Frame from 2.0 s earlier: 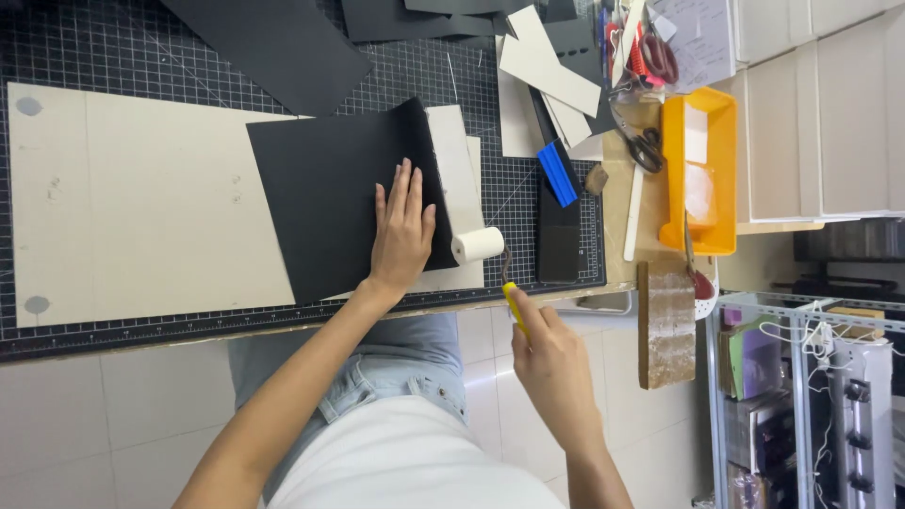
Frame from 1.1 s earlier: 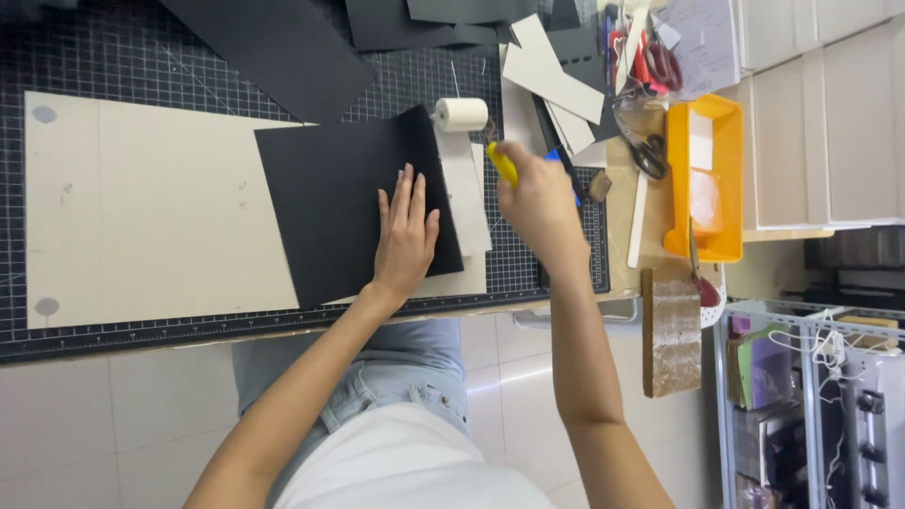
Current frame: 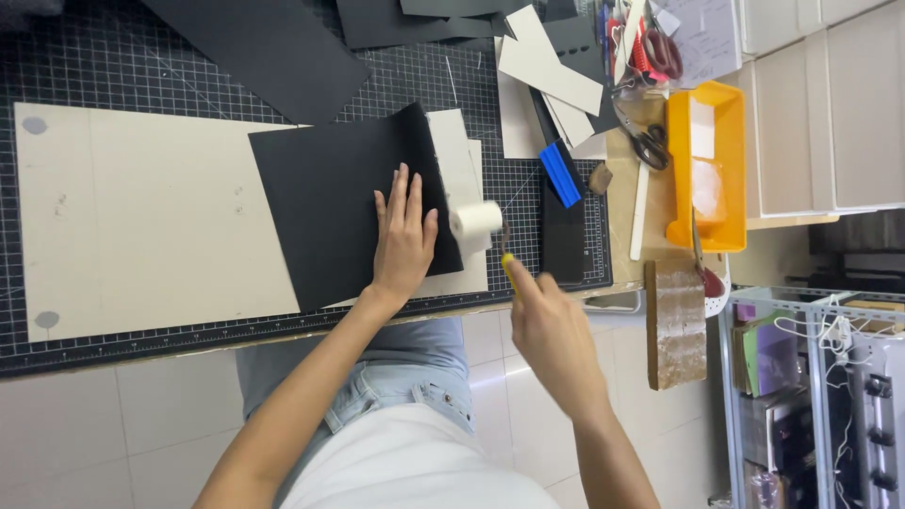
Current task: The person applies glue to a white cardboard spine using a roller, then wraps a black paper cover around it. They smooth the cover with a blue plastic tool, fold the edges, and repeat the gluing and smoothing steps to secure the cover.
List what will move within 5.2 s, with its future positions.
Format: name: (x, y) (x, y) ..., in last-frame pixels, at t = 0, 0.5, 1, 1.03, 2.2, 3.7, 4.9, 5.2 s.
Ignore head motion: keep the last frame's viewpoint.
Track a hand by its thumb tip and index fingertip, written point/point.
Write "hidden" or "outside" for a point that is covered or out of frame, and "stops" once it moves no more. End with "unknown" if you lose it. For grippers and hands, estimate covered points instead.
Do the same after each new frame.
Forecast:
glue roller with yellow handle: (503, 247) (739, 225) (720, 223) stops
black paper cover with cardboard spine: (365, 208) (365, 208) (361, 185) (365, 186) (411, 170) (397, 217) stops
left hand: (433, 211)/(420, 175) (460, 308)/(476, 296) (431, 290)/(417, 275) (439, 294)/(421, 275) (393, 247)/(279, 181) (437, 184)/(442, 153) (420, 208)/(437, 173) (448, 206)/(438, 170)
right hand: (525, 304)/(506, 261) (719, 238)/(745, 226) (456, 274)/(516, 201) (442, 272)/(514, 204) (474, 215)/(547, 164) (449, 218)/(478, 178) (433, 228)/(509, 143) (497, 126)/(530, 102)

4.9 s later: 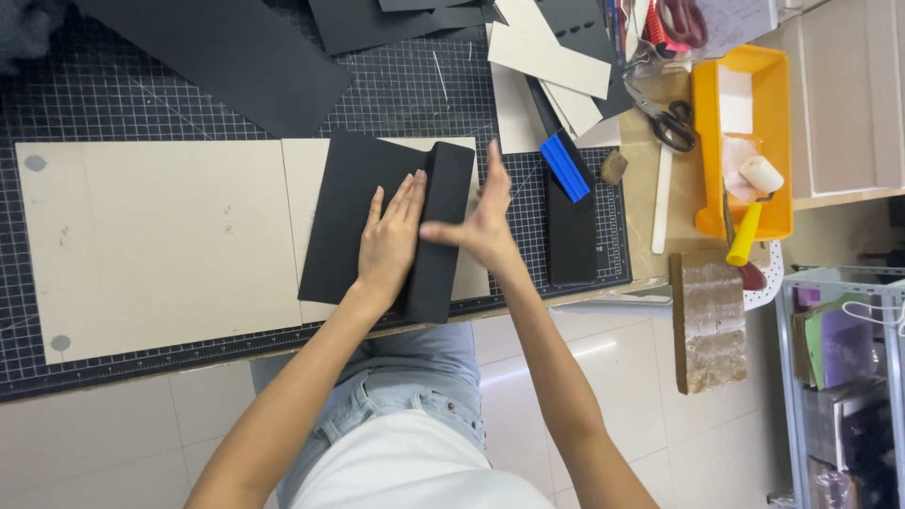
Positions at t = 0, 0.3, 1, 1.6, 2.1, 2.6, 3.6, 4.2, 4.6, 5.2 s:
black paper cover with cardboard spine: (387, 225) (388, 223) (391, 228) (389, 224) (394, 227) (394, 228) (412, 241) (410, 238) (412, 239) (405, 239)
blue plastic squeegee: (566, 167) (566, 167) (450, 218) (444, 152) (448, 255) (447, 314) (515, 293) (486, 311) (521, 301) (467, 233)
left hand: (410, 212)/(425, 175) (432, 211)/(423, 173) (427, 212)/(425, 174) (427, 211)/(421, 174) (428, 214)/(424, 177) (427, 214)/(422, 177) (508, 298)/(489, 256) (488, 288)/(480, 254) (506, 297)/(479, 252) (499, 297)/(433, 233)
right hand: (419, 235)/(496, 139) (483, 121)/(520, 90) (459, 227)/(452, 196) (455, 169)/(453, 130) (459, 265)/(449, 237) (463, 308)/(447, 290) (512, 296)/(528, 267) (478, 310)/(495, 282) (507, 305)/(526, 278) (478, 239)/(467, 221)

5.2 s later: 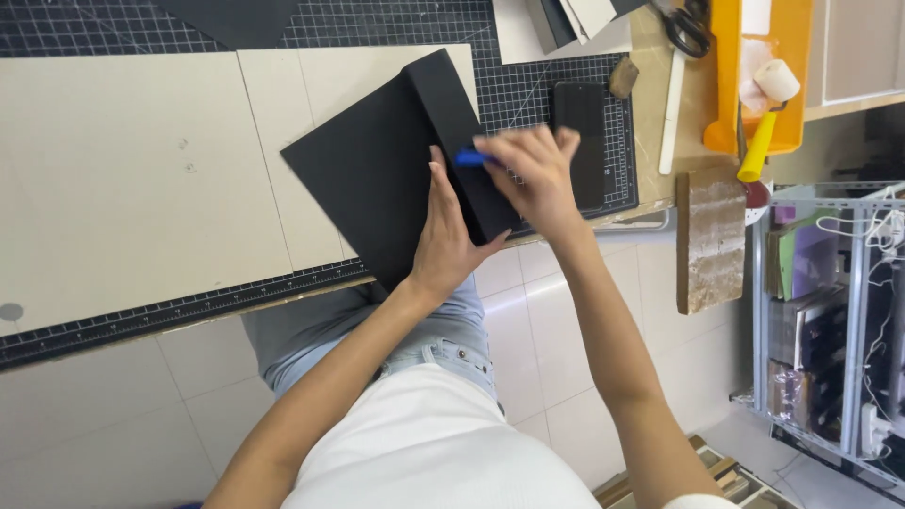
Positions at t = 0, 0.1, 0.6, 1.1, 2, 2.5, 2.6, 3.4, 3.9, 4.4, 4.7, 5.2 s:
black paper cover with cardboard spine: (403, 170) (404, 171) (406, 168) (406, 171) (400, 187) (420, 143) (422, 139) (421, 139) (427, 132) (422, 139) (423, 136) (431, 142)
blue plastic squeegee: (477, 157) (470, 140) (466, 143) (470, 134) (552, 237) (462, 77) (451, 34) (393, 100) (361, 159) (359, 146) (342, 168) (351, 179)
left hand: (509, 229)/(437, 160) (510, 229)/(437, 161) (512, 227)/(436, 161) (515, 224)/(438, 168) (448, 95)/(423, 77) (358, 174)/(339, 163) (358, 175)/(339, 164) (362, 179)/(336, 171) (362, 178)/(333, 173) (359, 182)/(324, 184) stops
right hand: (486, 165)/(476, 143) (480, 156)/(470, 132) (477, 145)/(467, 133) (474, 133)/(466, 111) (544, 236)/(572, 210) (463, 88)/(469, 37) (456, 50)/outside (411, 112)/(397, 69) (387, 161)/(367, 129) (379, 152)/(356, 136) (357, 160)/(340, 165) (354, 163)/(340, 171)

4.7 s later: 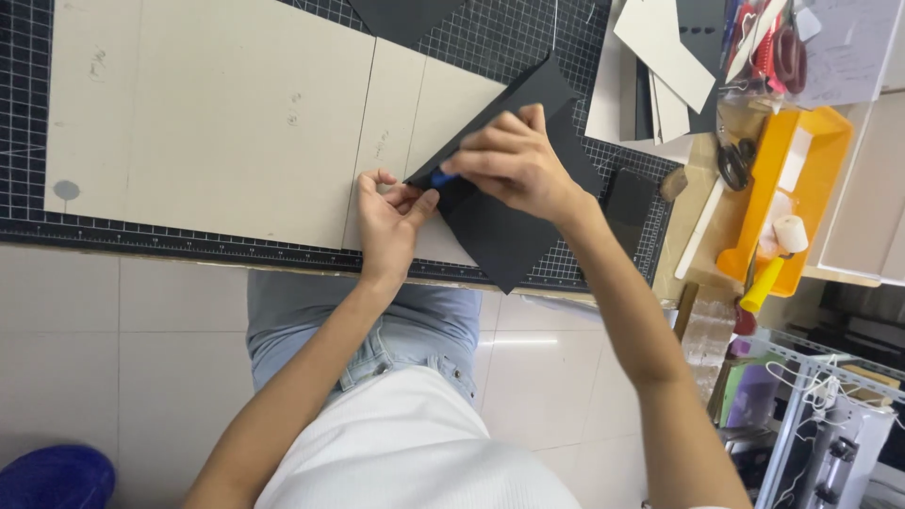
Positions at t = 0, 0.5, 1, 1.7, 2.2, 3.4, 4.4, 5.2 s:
black paper cover with cardboard spine: (506, 173) (508, 180) (508, 181) (512, 178) (515, 175) (514, 163) (523, 165) (524, 165)
blue plastic squeegee: (443, 177) (447, 189) (463, 205) (452, 190) (480, 160) (475, 159) (589, 61) (527, 111)
left hand: (431, 190)/(394, 180) (432, 191)/(393, 180) (430, 188)/(391, 179) (433, 185)/(393, 177) (439, 188)/(428, 166) stops
right hand: (457, 174)/(445, 174) (454, 176)/(442, 178) (468, 188)/(457, 193) (464, 179)/(454, 187) (501, 168)/(477, 168) (475, 179)/(476, 147) (580, 76)/(602, 35) (538, 125)/(555, 83)

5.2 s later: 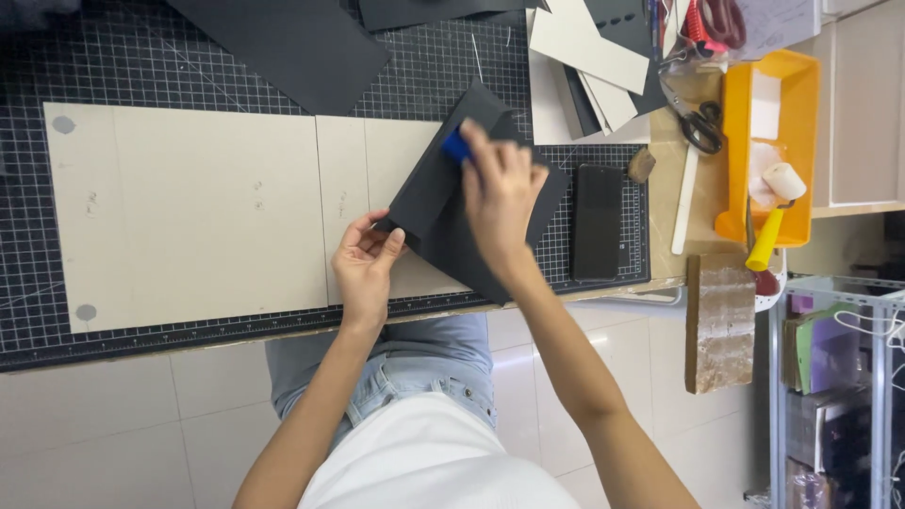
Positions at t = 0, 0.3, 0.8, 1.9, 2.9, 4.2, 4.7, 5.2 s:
black paper cover with cardboard spine: (474, 194) (470, 197) (473, 188) (459, 232) (456, 233) (452, 238) (405, 194) (403, 194)
blue plastic squeegee: (458, 147) (475, 118) (439, 170) (401, 196) (380, 194) (587, 197) (486, 263) (467, 250)
left hand: (400, 233)/(387, 215) (400, 233)/(387, 215) (400, 233)/(386, 214) (389, 214)/(380, 186) (387, 212)/(378, 185) (416, 214)/(434, 165) (438, 191)/(444, 150) (439, 205)/(436, 164)
right hand: (474, 155)/(473, 118) (482, 128)/(485, 87) (447, 184)/(444, 149) (408, 191)/(389, 178) (395, 197)/(374, 188) (580, 197)/(604, 166) (488, 263)/(489, 241) (474, 250)/(467, 241)

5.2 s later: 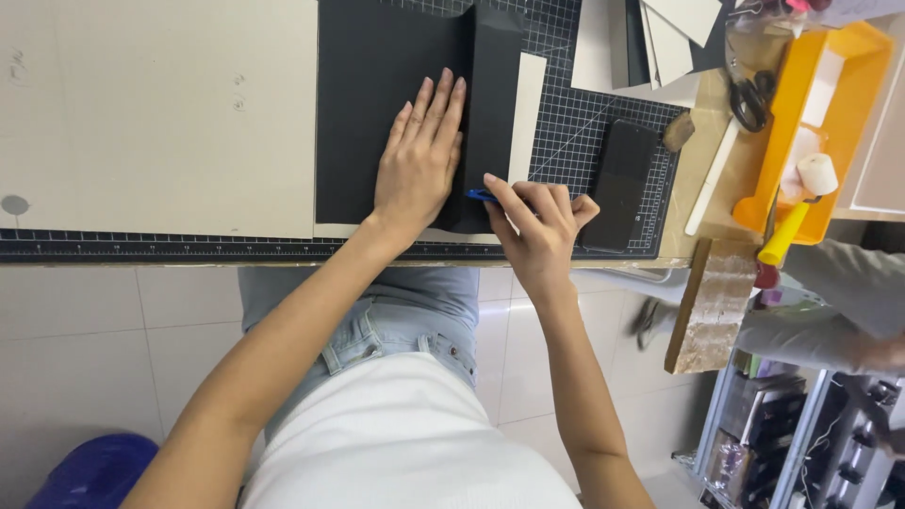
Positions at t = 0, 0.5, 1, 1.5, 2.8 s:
black paper cover with cardboard spine: (417, 116) (416, 120) (417, 126) (422, 135) (138, 101)
blue plastic squeegee: (484, 195) (494, 69) (484, 91) (737, 201) (745, 179)
black smartphone: (621, 184) (621, 184) (621, 184) (621, 184) (702, 171)
left hand: (457, 137)/(462, 85) (460, 134)/(461, 83) (456, 138)/(464, 85) (511, 152)/(487, 74) (123, 64)/(115, 37)
right hand: (491, 196)/(487, 184) (497, 64)/(500, 40) (488, 112)/(494, 56) (706, 200)/(768, 181) (667, 192)/(709, 175)

